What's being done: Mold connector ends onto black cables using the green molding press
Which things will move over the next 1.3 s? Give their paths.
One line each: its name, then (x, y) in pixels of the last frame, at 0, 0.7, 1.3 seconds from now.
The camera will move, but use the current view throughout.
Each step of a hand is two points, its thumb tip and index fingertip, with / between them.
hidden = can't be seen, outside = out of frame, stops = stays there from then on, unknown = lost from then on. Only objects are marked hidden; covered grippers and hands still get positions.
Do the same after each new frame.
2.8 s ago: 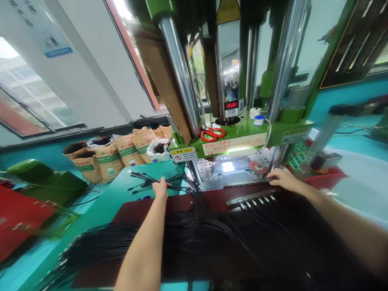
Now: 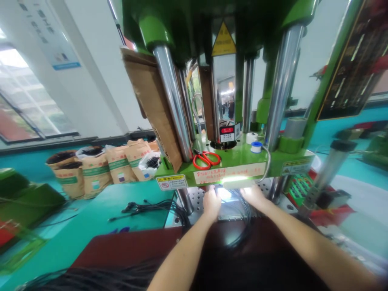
left hand: (219, 192)/(217, 187) (225, 190)/(223, 188) (227, 185)/(227, 186)
right hand: (242, 187)/(241, 190) (235, 187)/(236, 185) (233, 185)/(231, 186)

